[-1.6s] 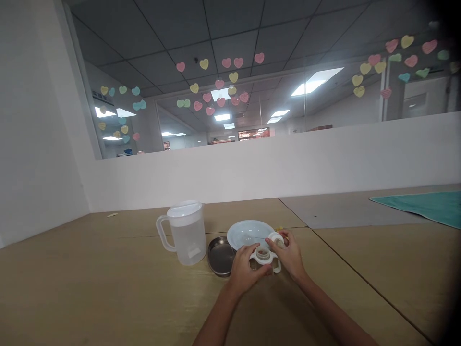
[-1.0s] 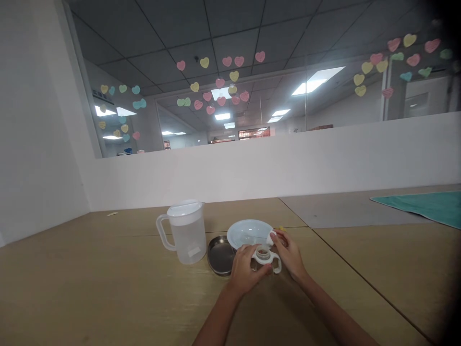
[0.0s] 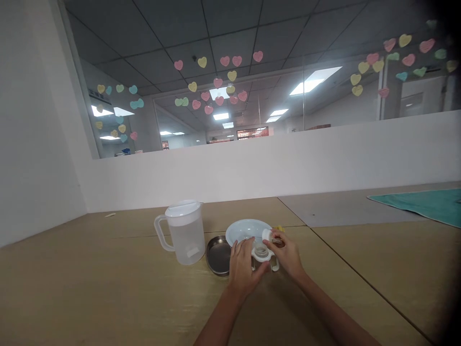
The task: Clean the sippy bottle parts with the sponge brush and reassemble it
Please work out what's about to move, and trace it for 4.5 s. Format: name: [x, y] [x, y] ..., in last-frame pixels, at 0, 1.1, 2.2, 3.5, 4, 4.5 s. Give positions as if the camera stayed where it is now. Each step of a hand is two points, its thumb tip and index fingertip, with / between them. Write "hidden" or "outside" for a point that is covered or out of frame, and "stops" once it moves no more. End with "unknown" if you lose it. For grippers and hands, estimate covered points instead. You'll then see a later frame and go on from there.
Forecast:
translucent pitcher with white lid: [187, 234] [187, 234] [187, 234] [185, 229] [196, 223] [216, 231]
left hand: [268, 262]/[257, 239] [268, 263]/[260, 241] [266, 266]/[257, 240] [201, 239]/[171, 241] [202, 242]/[177, 234] [209, 248]/[197, 233]
right hand: [267, 240]/[272, 240] [275, 237]/[274, 224] [271, 238]/[273, 232] [272, 253]/[267, 255] [272, 253]/[267, 257] [271, 255]/[269, 259]

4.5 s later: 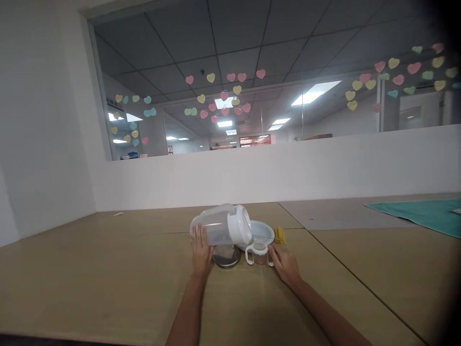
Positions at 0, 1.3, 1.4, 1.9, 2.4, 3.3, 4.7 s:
translucent pitcher with white lid: [222, 226] [200, 220] [192, 222] [193, 224] [194, 226] [196, 229] [196, 229]
clear straw with round top and white weight: hidden hidden hidden hidden hidden [247, 231] [235, 237]
left hand: [215, 241]/[205, 227] [208, 238]/[184, 231] [205, 237]/[181, 233] [204, 239]/[181, 237] unknown
right hand: [270, 248]/[268, 253] [276, 241]/[274, 241] [280, 240]/[279, 238] [282, 251]/[284, 244] [284, 246]/[282, 247] [280, 246]/[279, 248] [281, 243]/[281, 247]

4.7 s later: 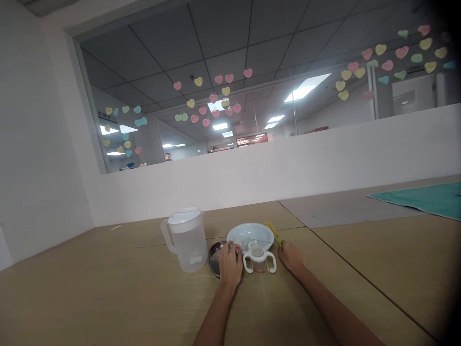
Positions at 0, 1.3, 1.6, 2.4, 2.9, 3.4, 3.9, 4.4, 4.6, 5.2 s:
yellow sponge brush with green handle: [276, 235] [275, 234] [278, 232] [277, 219] [254, 230] [257, 229] [246, 227] [251, 231] stops
clear straw with round top and white weight: [232, 244] [227, 238] [223, 242] [221, 240] [221, 240] [222, 241] [225, 240] stops
left hand: [238, 249]/[240, 248] [232, 239]/[226, 228] [229, 245]/[221, 234] [220, 243]/[214, 237] [219, 242]/[215, 238] [219, 242]/[215, 237] [226, 241]/[218, 234] [230, 242]/[220, 230] stops
right hand: [282, 246]/[282, 250] [280, 244]/[281, 247] [282, 242]/[282, 243] [285, 232]/[284, 232] [275, 232]/[267, 228] [275, 234]/[265, 229] [270, 232]/[264, 226] [274, 231]/[271, 231] stops

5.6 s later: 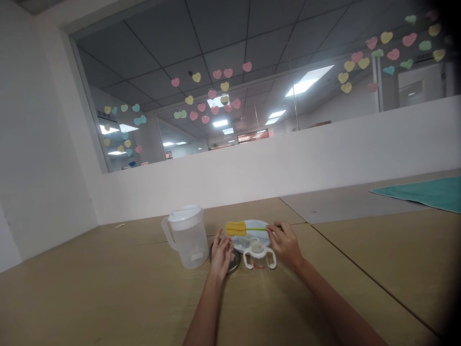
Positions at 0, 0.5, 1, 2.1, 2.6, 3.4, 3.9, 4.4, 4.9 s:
clear straw with round top and white weight: [225, 238] [226, 238] [226, 237] [226, 236] [226, 236] [226, 238] [226, 236] [221, 236] [213, 237]
left hand: [228, 238]/[220, 227] [228, 239]/[220, 229] [227, 238]/[220, 228] [226, 238]/[220, 229] [226, 239]/[219, 228] [226, 239]/[219, 229] [225, 239]/[218, 230] [221, 238]/[215, 229] [209, 236]/[206, 234]

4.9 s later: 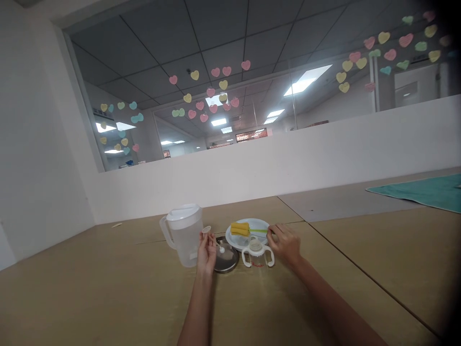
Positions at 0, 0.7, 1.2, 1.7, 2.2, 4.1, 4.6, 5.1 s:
yellow sponge brush with green handle: [250, 230] [249, 230] [249, 230] [249, 229] [254, 220] stops
clear straw with round top and white weight: [212, 235] [216, 245] [218, 252] [218, 256] hidden [216, 255] stops
left hand: [207, 235]/[204, 233] [220, 242]/[217, 245] [216, 252]/[218, 252] [215, 251]/[218, 246] [223, 252]/[225, 251] unknown

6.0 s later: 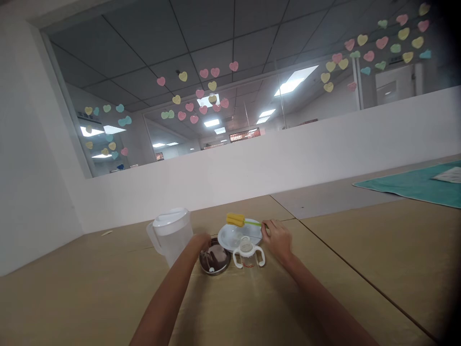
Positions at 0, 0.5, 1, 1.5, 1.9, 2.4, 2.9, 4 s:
yellow sponge brush with green handle: [244, 222] [244, 222] [245, 220] [252, 225] [253, 224] [247, 220] [256, 217] [258, 213]
clear silicone bottle spout: hidden hidden hidden hidden [239, 236] [227, 217] [211, 221] [238, 232]
left hand: [203, 254]/[210, 249] [210, 249]/[208, 246] [214, 234]/[213, 231] [236, 234]/[234, 237] [244, 235]/[238, 236] [228, 211]/[230, 211] [215, 224]/[212, 216] [233, 237]/[240, 233]
right hand: [265, 224]/[263, 226] [264, 225]/[263, 226] [264, 224]/[263, 225] [270, 228]/[265, 226] [270, 227]/[265, 226] [271, 225]/[267, 225] [280, 227]/[275, 224] [281, 225]/[276, 222]

